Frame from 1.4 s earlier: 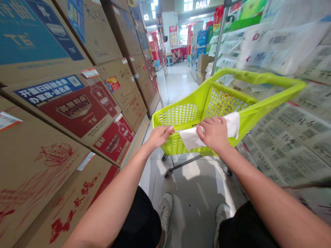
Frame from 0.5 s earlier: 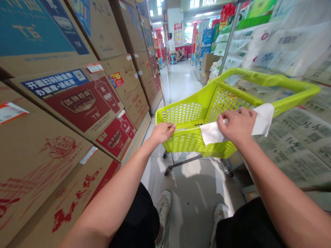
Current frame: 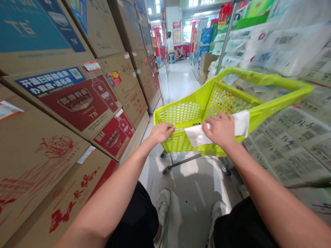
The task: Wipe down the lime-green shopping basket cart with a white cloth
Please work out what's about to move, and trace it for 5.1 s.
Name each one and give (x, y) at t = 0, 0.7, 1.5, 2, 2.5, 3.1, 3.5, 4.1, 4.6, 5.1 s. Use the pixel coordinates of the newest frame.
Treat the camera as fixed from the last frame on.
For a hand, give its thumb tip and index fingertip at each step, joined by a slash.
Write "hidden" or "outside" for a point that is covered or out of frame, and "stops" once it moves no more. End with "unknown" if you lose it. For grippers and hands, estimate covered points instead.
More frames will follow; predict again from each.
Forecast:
lime-green shopping cart: (212, 112) (207, 113) (205, 113) stops
white cloth: (217, 130) (211, 131) (192, 135) (186, 137) (225, 124) (216, 127) (198, 133) stops
left hand: (174, 127)/(172, 133) (170, 120)/(175, 124) (165, 115)/(176, 123) (153, 110)/(174, 119) unknown
right hand: (207, 122)/(210, 125) (199, 124)/(202, 127) (182, 131)/(180, 129) (164, 142)/(167, 134) (200, 120)/(204, 123) (196, 124)/(199, 126) (177, 141)/(180, 130) (180, 136)/(183, 131) (178, 139)/(179, 130) (174, 141)/(176, 131)

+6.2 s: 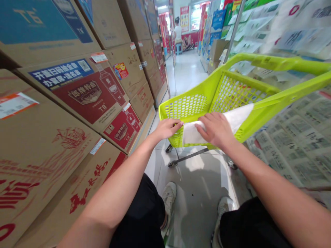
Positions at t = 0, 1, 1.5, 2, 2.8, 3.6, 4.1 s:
white cloth: (217, 126) (217, 124) (218, 124) (212, 127) (226, 121) (205, 130) (204, 131)
left hand: (184, 123)/(181, 129) (181, 121)/(182, 126) (176, 116)/(179, 118) unknown
right hand: (196, 127)/(198, 123) (201, 124)/(202, 123) (201, 124)/(203, 123) (197, 127)/(198, 124) (204, 121)/(205, 123) (191, 129)/(194, 127) (188, 134)/(190, 127)

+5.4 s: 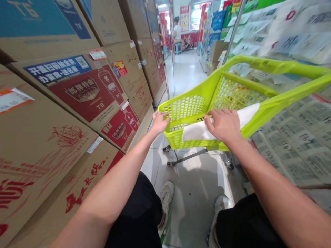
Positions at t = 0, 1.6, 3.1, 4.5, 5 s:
white cloth: (220, 125) (204, 132) (204, 130) (224, 123) (219, 125)
left hand: (169, 118)/(171, 116) (187, 120)/(186, 126) (179, 111)/(180, 122) (177, 112)/(178, 123) (176, 112)/(177, 123)
right hand: (203, 119)/(207, 119) (217, 105)/(212, 102) (186, 129)/(191, 126) (208, 115)/(209, 118) (205, 117)/(206, 120)

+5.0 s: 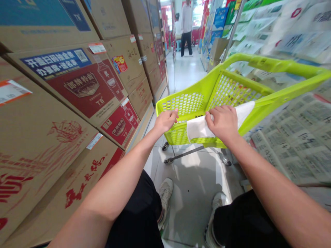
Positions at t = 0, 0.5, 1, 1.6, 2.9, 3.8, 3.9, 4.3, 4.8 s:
lime-green shopping cart: (212, 103) (211, 102) (212, 102) (214, 103) (216, 104) (215, 106) (216, 106) (213, 105) (204, 103)
white cloth: (220, 123) (216, 124) (224, 121) (224, 119) (192, 126) (214, 121) (197, 126) (203, 126) (218, 119)
left hand: (177, 108)/(178, 120) (177, 109)/(177, 120) (177, 109)/(177, 120) (177, 111)/(177, 121) (177, 118)/(177, 123) (177, 116)/(178, 122) (178, 115)/(178, 122) (186, 118)/(183, 124) (201, 119)/(204, 115)
right hand: (206, 114)/(207, 118) (203, 116)/(205, 117) (210, 113)/(211, 114) (212, 112)/(213, 113) (181, 134)/(183, 121) (206, 116)/(205, 120) (192, 125)/(190, 121) (200, 116)/(202, 120) (219, 109)/(214, 109)

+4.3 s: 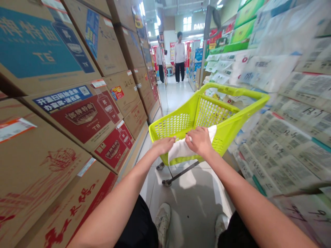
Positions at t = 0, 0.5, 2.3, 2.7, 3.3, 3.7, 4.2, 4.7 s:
lime-green shopping cart: (198, 125) (189, 124) (182, 127) (191, 125) (190, 126) (183, 126) (189, 125) (191, 127)
white cloth: (191, 144) (204, 137) (189, 154) (192, 155) (191, 158) (183, 155) (186, 156) (188, 159)
left hand: (176, 138)/(174, 143) (187, 140)/(190, 135) (165, 134)/(162, 126) (179, 135)/(175, 126) (175, 136)/(175, 128) (163, 133)/(165, 123) (170, 135)/(172, 125) (172, 137)/(174, 126)
right hand: (187, 136)/(190, 139) (203, 128)/(200, 128) (182, 157)/(193, 156) (175, 154)/(181, 153) (174, 158)/(178, 156) (178, 158)/(182, 156) (175, 156)/(176, 155) (176, 160)/(175, 158)

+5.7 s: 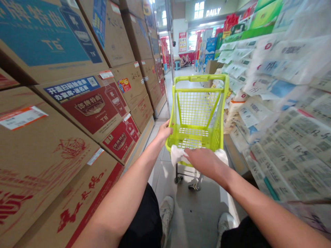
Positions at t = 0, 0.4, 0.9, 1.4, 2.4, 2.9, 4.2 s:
white cloth: (198, 156) (195, 161) (193, 156) (199, 158) (192, 157) (194, 161) (210, 149)
left hand: (174, 131)/(176, 120) (177, 135)/(178, 125) (169, 131)/(173, 119) (178, 133)/(180, 123) (167, 130)/(171, 119) (172, 134)/(177, 122) (185, 132)/(184, 133)
right hand: (185, 156)/(188, 156) (178, 160)/(183, 159) (186, 157)/(191, 157) (184, 157)/(188, 157) (187, 159)/(192, 159) (180, 159)/(184, 160) (198, 148)/(204, 150)

